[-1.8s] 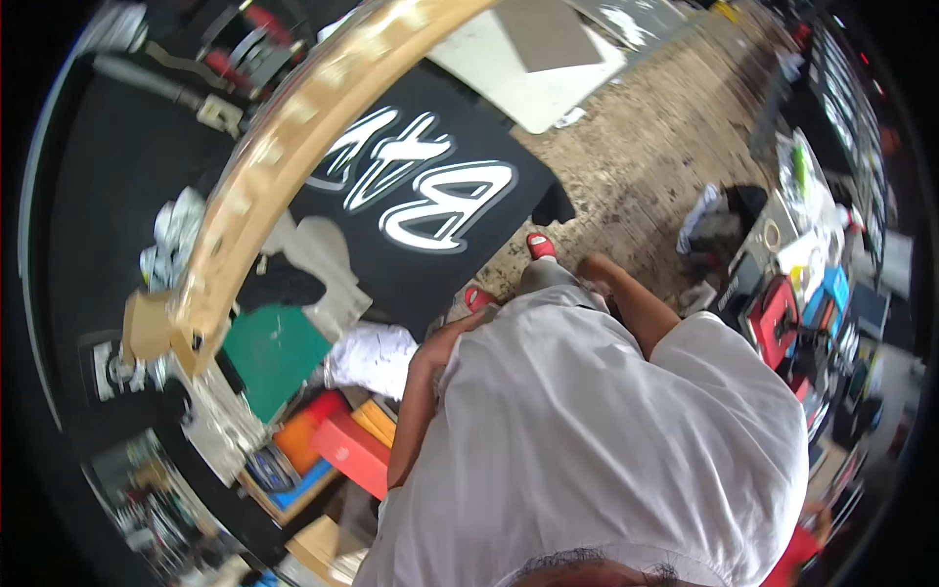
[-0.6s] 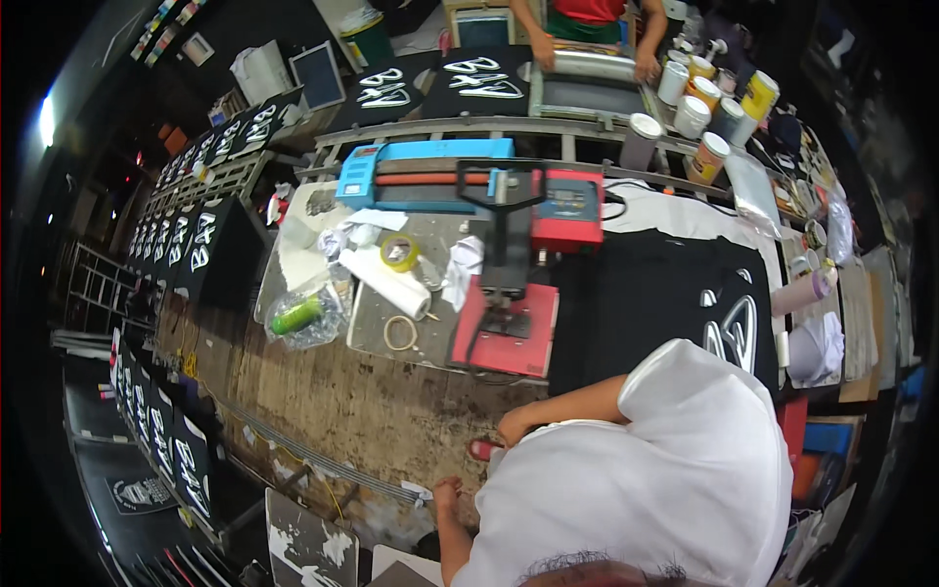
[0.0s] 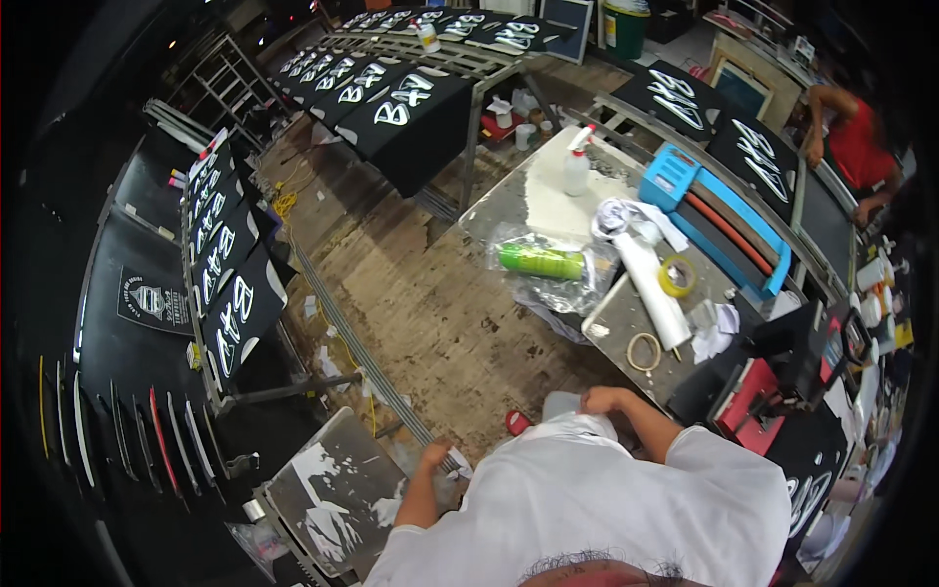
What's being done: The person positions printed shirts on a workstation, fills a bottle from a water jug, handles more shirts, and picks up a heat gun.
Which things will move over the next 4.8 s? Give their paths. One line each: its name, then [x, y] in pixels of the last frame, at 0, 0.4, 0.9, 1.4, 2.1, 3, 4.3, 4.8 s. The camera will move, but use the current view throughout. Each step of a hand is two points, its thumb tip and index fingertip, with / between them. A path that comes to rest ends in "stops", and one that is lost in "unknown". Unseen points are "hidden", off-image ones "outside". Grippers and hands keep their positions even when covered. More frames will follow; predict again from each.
left hand: [458, 441]/[458, 438] [413, 394]/[414, 398] [380, 320]/[386, 323] [367, 216]/[368, 226] [493, 144]/[493, 156] [590, 72]/[586, 78] [651, 53]/[648, 55] [701, 70]/[699, 72]
right hand: [576, 412]/[584, 410] [477, 339]/[487, 336] [404, 202]/[411, 204] [475, 237]/[482, 241] [547, 145]/[550, 150] [605, 80]/[609, 90] [685, 113]/[684, 117] [698, 131]/[693, 131]

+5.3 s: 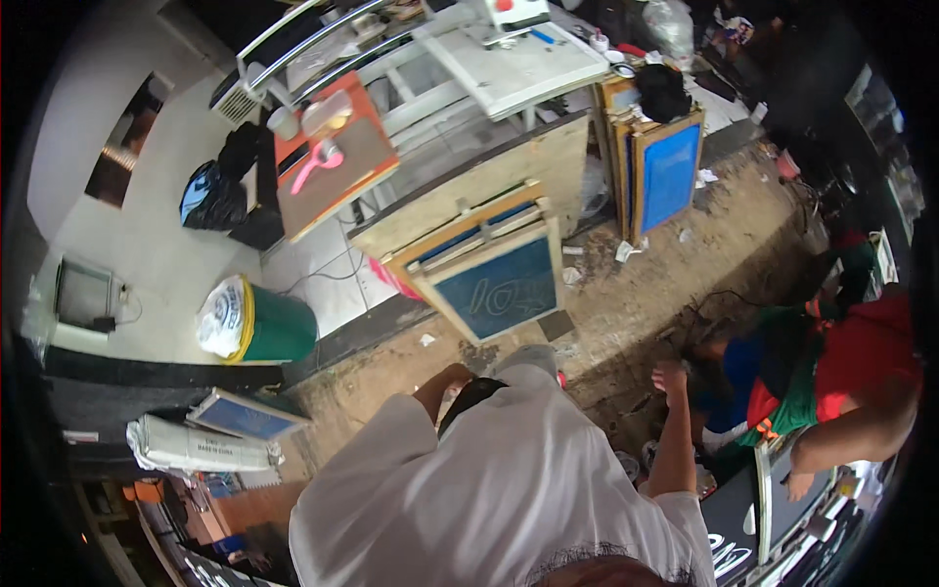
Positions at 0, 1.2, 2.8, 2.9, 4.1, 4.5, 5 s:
red and black heat gun: hidden [840, 272] [838, 305] [833, 311] [830, 235] [832, 220] [833, 200]
left hand: [474, 384]/[475, 378] [613, 225]/[606, 230] [765, 139]/[763, 140] [776, 139]/[772, 142] [828, 175]/[823, 174] [807, 144]/[804, 141] [819, 169]/[815, 166]
right hand: [662, 372]/[660, 376] [724, 246]/[724, 255] [817, 304]/[812, 313] [821, 324]/[818, 341] [818, 247]/[814, 249] [823, 223]/[820, 221] [817, 212]/[814, 212]

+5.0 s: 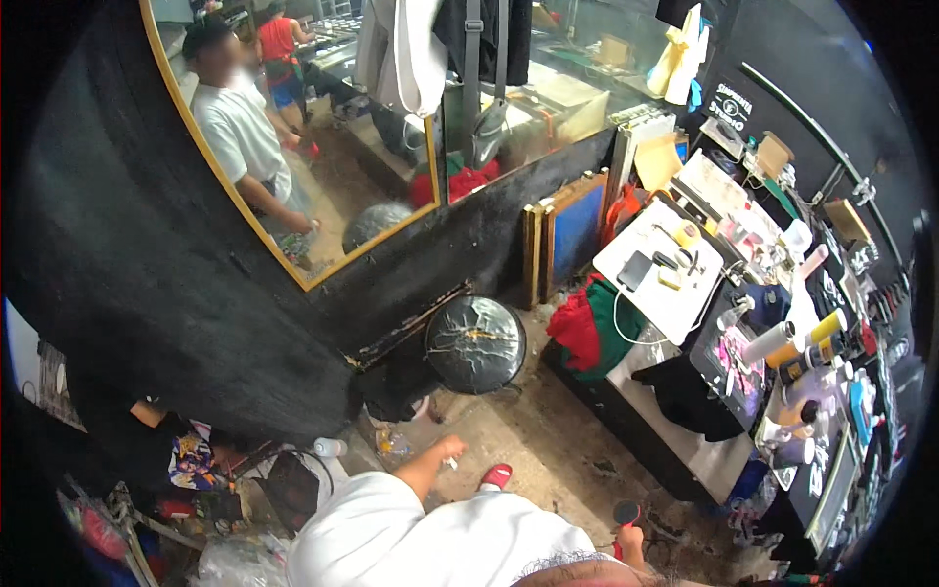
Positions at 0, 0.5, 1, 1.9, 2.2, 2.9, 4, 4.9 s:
red and black heat gun: [625, 521] [609, 553] [621, 583] outside outside outside outside outside
left hand: [469, 444]/[462, 451] [475, 457]/[475, 457] [527, 487]/[524, 486] [676, 524]/[672, 521] [696, 519]/[689, 518] [738, 567]/[721, 566] [724, 560]/[714, 555] [725, 554]/[720, 551]
right hand: [615, 525]/[616, 530] [591, 561]/[590, 563] outside/[596, 586] outside outside outside outside outside

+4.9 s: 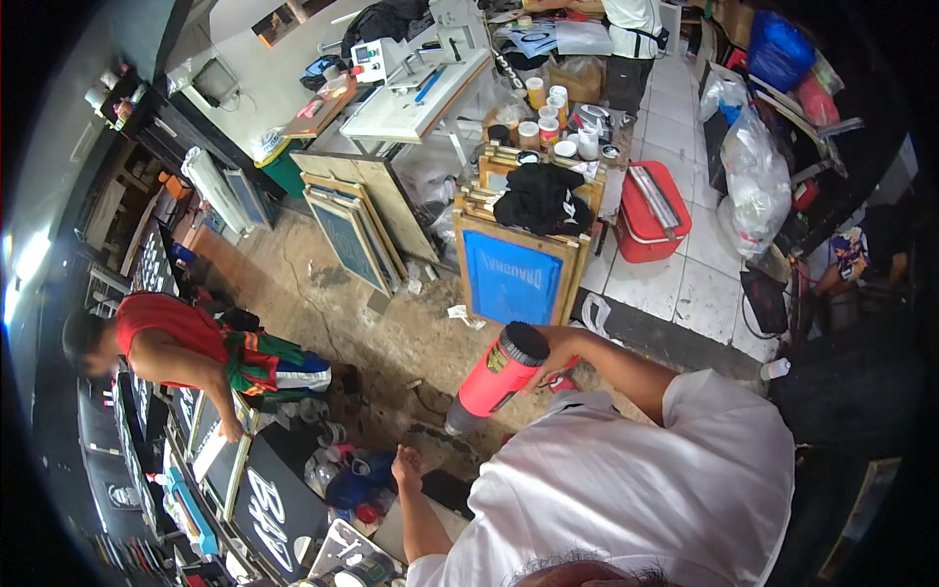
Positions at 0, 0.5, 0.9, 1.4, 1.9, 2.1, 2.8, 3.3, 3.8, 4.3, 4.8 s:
red and black heat gun: [497, 376] [505, 364] [507, 366] [513, 363] [512, 360] [511, 361] [505, 372] stops
left hand: [399, 439]/[410, 445] [398, 443]/[415, 445] [397, 444]/[417, 446] [405, 444]/[426, 447] [410, 443]/[432, 448] [412, 446]/[433, 451] [401, 443]/[425, 447] stops
right hand: [523, 389]/[509, 368] [529, 378]/[516, 357] [533, 380]/[519, 358] [539, 376]/[533, 358] [538, 379]/[526, 356] [536, 380]/[525, 356] [531, 382]/[521, 368] [535, 383]/[524, 365] [533, 383]/[521, 364] [534, 383]/[523, 365] [539, 385]/[532, 369]

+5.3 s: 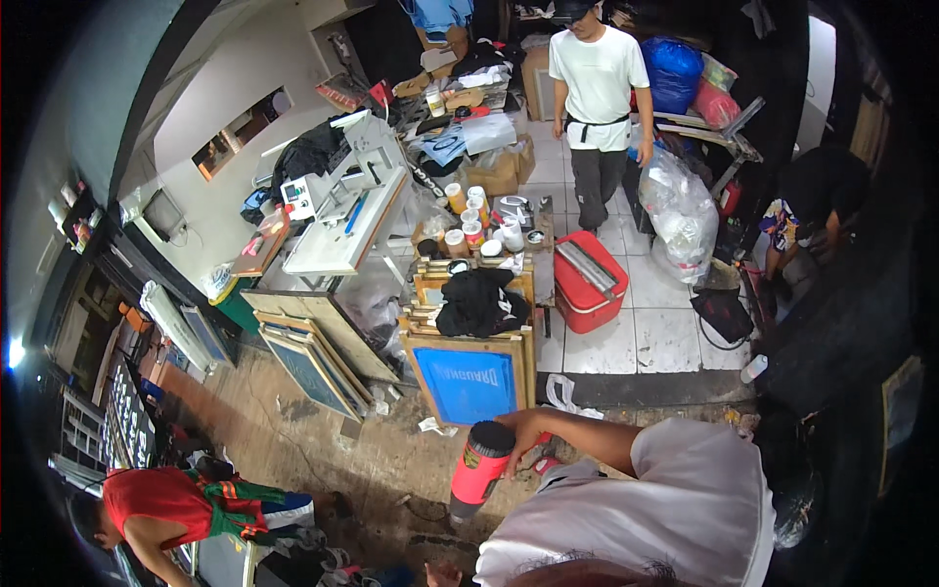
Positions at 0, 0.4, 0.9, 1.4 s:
red and black heat gun: [480, 468] [479, 462] [465, 465] [459, 495]
left hand: [420, 553]/[444, 555] [448, 552]/[459, 554] [469, 557]/[477, 560] [462, 561]/[472, 561]
right hand: [509, 474]/[493, 461] [506, 469]/[496, 456] [493, 475]/[482, 457] [483, 502]/[472, 484]

